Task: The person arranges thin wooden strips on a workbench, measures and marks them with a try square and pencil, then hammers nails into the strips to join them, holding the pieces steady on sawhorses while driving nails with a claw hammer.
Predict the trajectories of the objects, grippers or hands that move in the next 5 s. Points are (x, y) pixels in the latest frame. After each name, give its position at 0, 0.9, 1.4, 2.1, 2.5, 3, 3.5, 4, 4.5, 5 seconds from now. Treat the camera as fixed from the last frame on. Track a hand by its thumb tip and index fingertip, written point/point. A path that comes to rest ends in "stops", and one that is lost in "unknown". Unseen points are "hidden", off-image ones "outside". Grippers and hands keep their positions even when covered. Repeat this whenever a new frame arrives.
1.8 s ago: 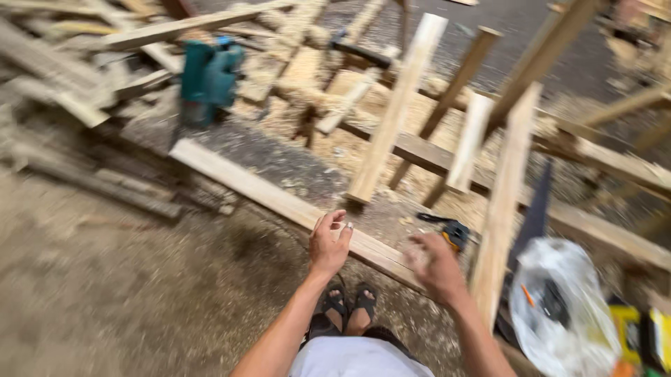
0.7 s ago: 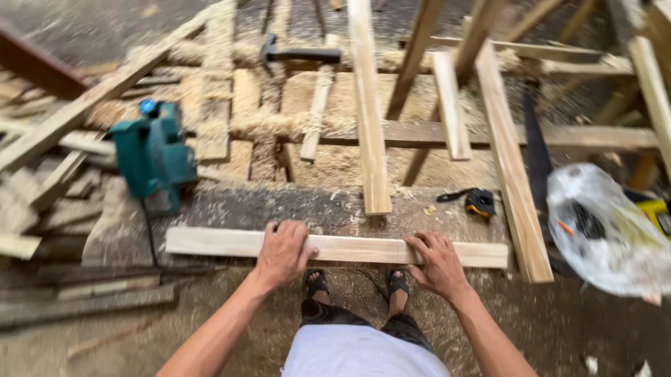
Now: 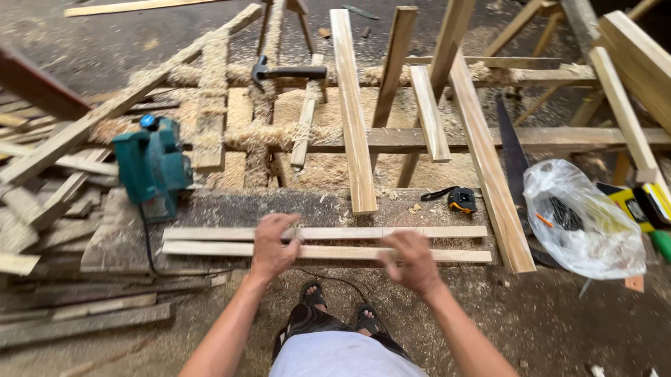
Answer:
thin pale wooden strip: (327, 234) (333, 233) (333, 233) (327, 237) (376, 230) (492, 214) stops
thin pale wooden strip: (327, 252) (351, 243) (340, 252) (323, 250) (335, 250) stops
yellow cardboard nail box: (640, 204) (640, 204) (640, 204) (640, 204) (640, 204) (640, 204) (644, 204) (619, 210) (608, 209) (648, 205)
left hand: (297, 238)/(298, 219) (347, 247)/(336, 243) (313, 245)/(319, 241) (292, 234)/(292, 219) (282, 224)/(281, 205) (521, 242)/(525, 226) (632, 219)/(652, 205) (597, 214)/(618, 205) stops
right hand: (381, 255)/(385, 238) (373, 248)/(376, 230) (390, 256)/(383, 241) (395, 236)/(398, 226) (392, 225)/(391, 223) (595, 217)/(591, 209) (645, 228)/(659, 208) (583, 221)/(580, 214) (563, 207)/(562, 207) (622, 200)/(613, 193)

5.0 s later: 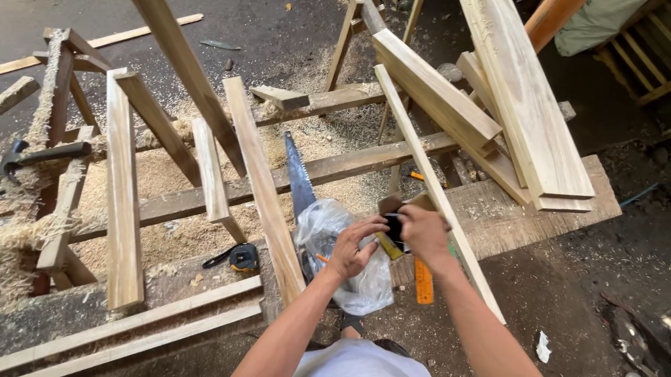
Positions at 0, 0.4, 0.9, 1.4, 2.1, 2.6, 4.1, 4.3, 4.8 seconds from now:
claw hammer: (42, 156) (42, 156) (42, 156) (42, 156) (42, 156) (42, 156) (42, 156) (37, 158) (36, 170)
handful of metal nails: (396, 217) (403, 217) (340, 219) (300, 261) (279, 289) (287, 305) (65, 262) (56, 262) (41, 268)
left hand: (375, 245)/(385, 229) (363, 206)/(388, 201) (317, 203)/(332, 204) (306, 254)/(310, 248) (286, 281)/(293, 283) (283, 283)/(289, 289) (69, 250)/(78, 242) (61, 249)/(71, 242) (54, 256)/(52, 247)
right hand: (402, 218)/(397, 211) (420, 217)/(416, 210) (353, 226)/(354, 220) (319, 240)/(311, 248) (311, 269)/(308, 271) (340, 285)/(336, 286) (100, 202)/(113, 199) (73, 164)/(84, 155) (60, 175)/(67, 168)

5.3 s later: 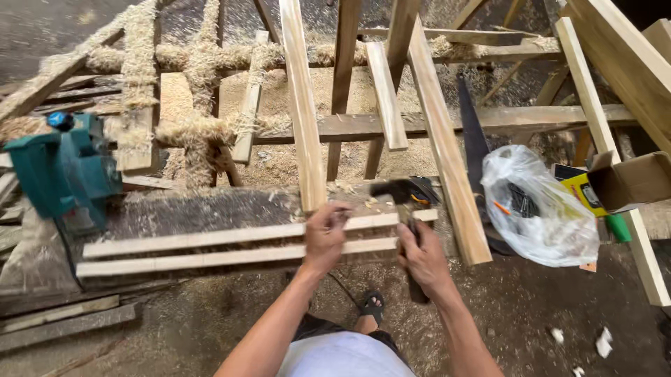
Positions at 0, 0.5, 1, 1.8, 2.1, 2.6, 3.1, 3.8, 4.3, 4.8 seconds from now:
claw hammer: (407, 222) (490, 271) (483, 245) (519, 248) (477, 229) (485, 235) (466, 242) (408, 255) (259, 259) (227, 275)
handful of metal nails: (335, 220) hidden hidden hidden hidden hidden (410, 206) (367, 259) (281, 254) (200, 249)
left hand: (346, 214)/(352, 209) (421, 210)/(424, 208) (420, 207)/(424, 209) (419, 205)/(422, 211) (413, 205)/(421, 211) (417, 209)/(424, 207) (420, 202)/(421, 202) (353, 233)/(365, 231) (256, 268)/(266, 264) (206, 239)/(207, 234)
right hand: (401, 229)/(399, 238) (474, 271)/(469, 282) (463, 250)/(475, 229) (484, 253)/(490, 249) (461, 238)/(474, 225) (466, 246)/(485, 219) (446, 247)/(457, 244) (386, 266)/(395, 257) (261, 263)/(271, 258) (236, 279)/(247, 280)

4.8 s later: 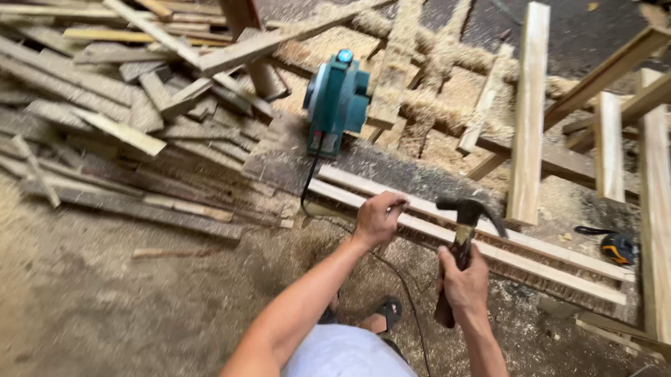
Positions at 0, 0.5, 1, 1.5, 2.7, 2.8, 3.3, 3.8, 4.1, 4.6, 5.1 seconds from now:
claw hammer: (462, 243) (447, 249) (456, 252) (442, 240) (388, 205) (383, 194) (356, 187) (356, 182) (391, 178) (380, 184) (364, 197)
handful of metal nails: (392, 209) (385, 218) (396, 225) (376, 205) hidden hidden hidden hidden hidden hidden hidden
left hand: (401, 203)/(405, 199) (400, 215)/(402, 211) (410, 221)/(410, 219) (385, 198)/(389, 196) (333, 168)/(340, 170) (333, 169)/(341, 171) (337, 170)/(341, 174) (334, 175)/(339, 175) (334, 174)/(341, 173) (327, 177)/(337, 155) (325, 178)/(329, 149)
right hand: (441, 249)/(448, 255) (429, 256)/(435, 266) (437, 259)/(441, 264) (422, 250)/(427, 256) (378, 211)/(379, 221) (374, 204)/(375, 211) (354, 200)/(360, 183) (351, 196)/(355, 177) (373, 194)/(371, 178) (374, 200)/(381, 176) (358, 210)/(366, 193)

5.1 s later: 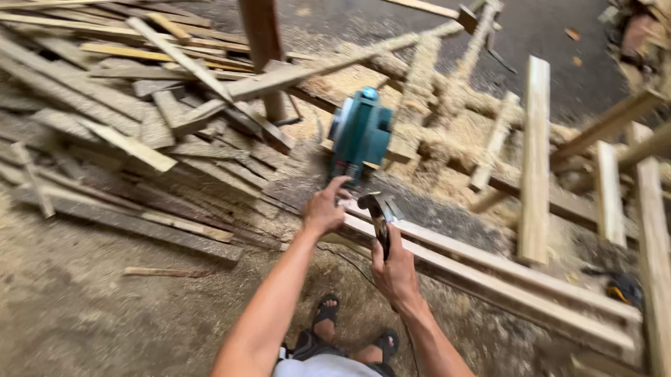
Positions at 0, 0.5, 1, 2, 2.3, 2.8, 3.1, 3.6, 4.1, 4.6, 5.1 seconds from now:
thin pale wooden strip: (480, 257) (480, 257) (480, 257) (480, 257) (480, 257) (480, 257) (491, 256) (446, 252) (455, 250) (459, 251) (461, 250)
claw hammer: (382, 228) (470, 274) (510, 299) (532, 305) (577, 340) (606, 343) (646, 339) outside outside (619, 294) (620, 306)
handful of metal nails: hidden hidden hidden (473, 273) (501, 292) hidden hidden hidden hidden hidden hidden
left hand: (341, 207)/(347, 179) (457, 252)/(449, 226) (495, 279)/(490, 259) (490, 272)/(488, 277) (512, 292)/(515, 293) (568, 284)/(573, 291) (617, 333)/(633, 326) (598, 301)/(579, 292) (608, 304)/(592, 296) (611, 301)/(603, 292) (620, 305)/(611, 295)
right hand: (376, 241)/(383, 224) (447, 281)/(459, 282) (481, 303)/(500, 300) (507, 294)/(517, 299) (552, 335)/(557, 341) (607, 369)/(619, 356) (642, 350)/(658, 338) outside outside outside (641, 296)/(612, 298)

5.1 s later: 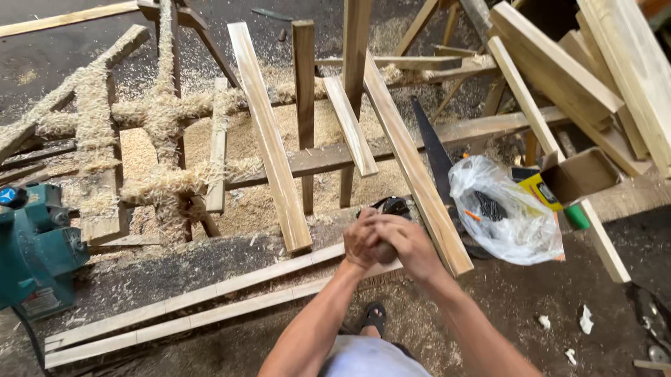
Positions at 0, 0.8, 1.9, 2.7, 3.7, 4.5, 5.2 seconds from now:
thin pale wooden strip: (229, 287) (235, 285) (244, 280) (230, 283) (243, 282) stops
claw hammer: (388, 236) (410, 267) (384, 252) (393, 255) (451, 315) (471, 303) (469, 285)
left hand: (399, 226)/(389, 223) (402, 201)/(409, 203) (353, 238)/(358, 236) (362, 241)/(359, 232) (425, 325)/(425, 305) (401, 246)/(410, 247) (391, 252)/(404, 252)
right hand: (381, 228)/(371, 239) (429, 309)/(422, 256) (391, 273)/(392, 256) (387, 272)/(396, 262) (427, 336)/(440, 330) (454, 311)/(458, 314) (456, 305)/(458, 292)

